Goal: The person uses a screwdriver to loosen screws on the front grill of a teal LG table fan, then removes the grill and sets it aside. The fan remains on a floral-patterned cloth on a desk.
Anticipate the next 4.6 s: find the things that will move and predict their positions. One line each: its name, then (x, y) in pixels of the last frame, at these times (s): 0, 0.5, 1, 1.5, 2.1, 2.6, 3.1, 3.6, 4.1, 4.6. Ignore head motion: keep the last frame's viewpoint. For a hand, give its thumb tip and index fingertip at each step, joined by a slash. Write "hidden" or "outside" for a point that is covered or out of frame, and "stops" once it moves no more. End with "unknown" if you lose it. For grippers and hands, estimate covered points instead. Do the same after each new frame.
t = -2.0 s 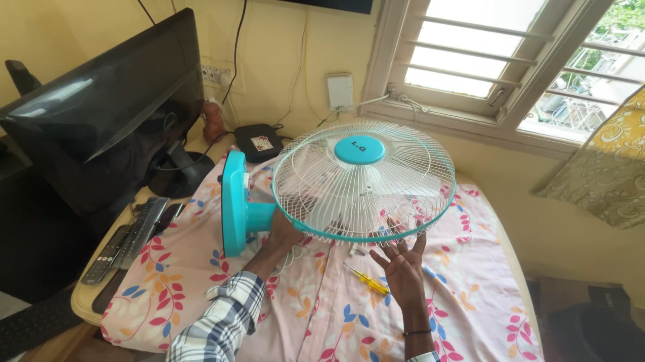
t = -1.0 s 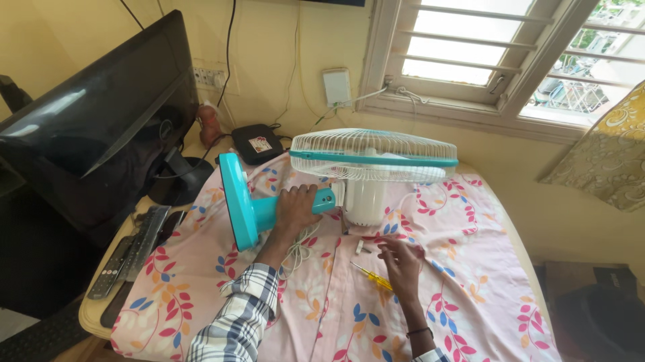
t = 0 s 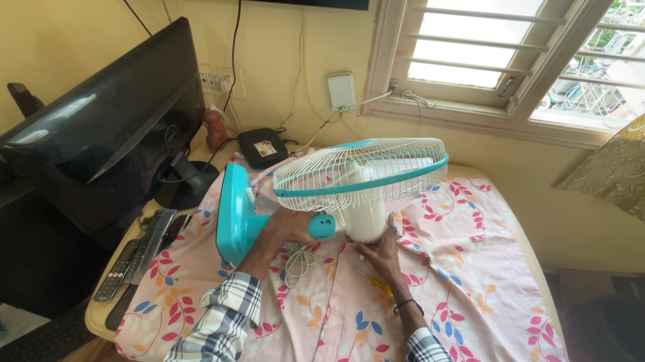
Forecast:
teal and white table fan: (343, 195) (346, 193) (350, 190) (354, 191) (361, 196) (363, 204) (362, 205) (360, 204) (360, 202) (358, 210)
small white wing knob screw: (361, 255) (361, 255) (361, 255) (361, 255) (361, 255) (361, 255) (369, 251) (376, 248) (384, 244) (364, 245)
left hand: (313, 245)/(318, 220) (318, 251)/(320, 226) (317, 249)/(328, 211) (323, 240)/(334, 212) (332, 237)/(338, 204) (335, 248)/(337, 221) (335, 247)/(332, 232) (336, 245)/(336, 223) (328, 247)/(337, 227) (333, 264)/(332, 237)
right hand: (353, 245)/(394, 213) (362, 238)/(401, 211) (367, 239)/(407, 218) (365, 249)/(417, 228) (371, 244)/(408, 223) (372, 248)/(409, 218) (366, 262)/(357, 250) (362, 264)/(358, 257) (382, 246)/(388, 237) (365, 247)/(367, 236)

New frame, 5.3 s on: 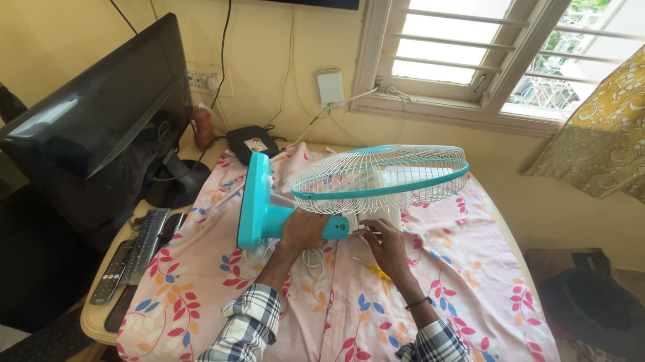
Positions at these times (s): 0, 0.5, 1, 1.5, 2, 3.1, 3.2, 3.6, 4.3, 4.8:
small white wing knob screw: (363, 228) (347, 226) (343, 225) (344, 224) (345, 224) (342, 224) stops
right hand: (363, 231)/(362, 223) (348, 231)/(351, 223) (346, 228)/(346, 222) (346, 229)/(346, 222) (349, 227)/(349, 220) (344, 229)/(343, 220) (343, 231)/(341, 221) (337, 230)/(337, 223) (337, 224)/(336, 222) (343, 234)/(340, 217)

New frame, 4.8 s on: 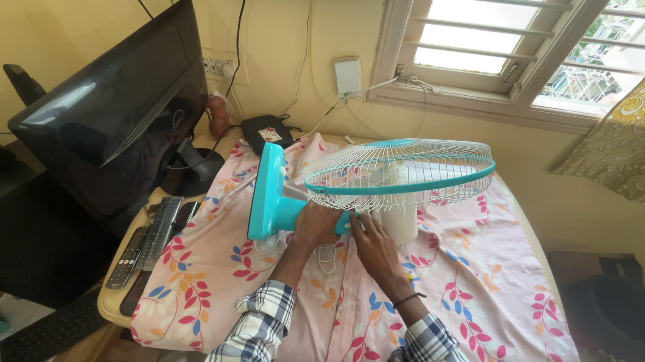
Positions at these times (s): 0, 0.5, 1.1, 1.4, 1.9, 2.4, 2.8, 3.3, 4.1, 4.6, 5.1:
right hand: (356, 233)/(353, 214) (356, 222)/(356, 218) (359, 238)/(348, 227) (350, 218)/(358, 223) (359, 226)/(358, 224) (354, 230)/(360, 216) (350, 228)/(358, 232) (361, 229)/(363, 226) (350, 215)/(354, 224) (364, 235)/(351, 213) (350, 215)/(358, 209)

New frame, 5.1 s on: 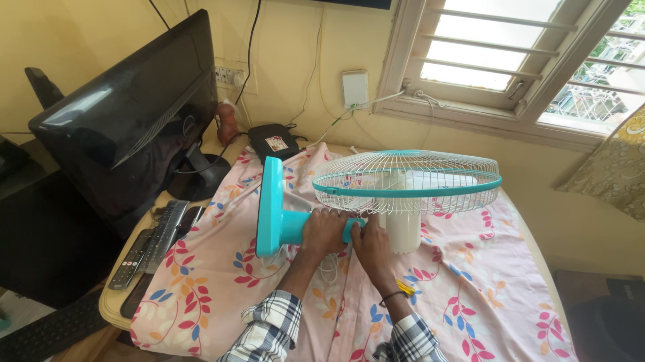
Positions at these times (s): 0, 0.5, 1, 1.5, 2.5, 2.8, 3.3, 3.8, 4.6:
right hand: (355, 223)/(363, 216) (362, 242)/(350, 226) (352, 226)/(355, 220) (369, 230)/(374, 222) (364, 222)/(367, 219) (365, 229)/(364, 223) (362, 248)/(355, 227) (361, 242)/(356, 231) (354, 230)/(359, 222)

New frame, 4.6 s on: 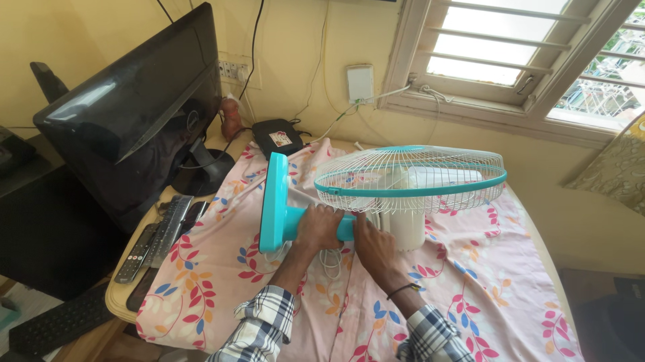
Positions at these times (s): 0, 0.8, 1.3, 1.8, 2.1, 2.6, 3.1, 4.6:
right hand: (356, 227)/(360, 219) (358, 241)/(363, 219) (355, 230)/(366, 238) (363, 235)/(369, 235) (372, 250)/(359, 222) (356, 224)/(363, 230) (370, 227)/(372, 223) (356, 222)/(363, 214)

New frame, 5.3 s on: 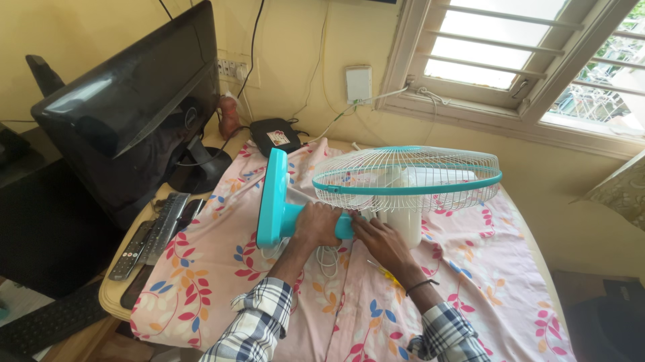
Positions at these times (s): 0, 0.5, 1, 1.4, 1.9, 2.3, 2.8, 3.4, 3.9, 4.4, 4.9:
right hand: (362, 240)/(354, 225) (365, 238)/(354, 226) (354, 232)/(357, 225) (346, 224)/(354, 229) (351, 232)/(369, 232) (349, 227)/(366, 237) (351, 219)/(360, 237) (352, 223)/(361, 242) (353, 218)/(360, 239) (353, 225)/(362, 242) (369, 239)/(352, 218)

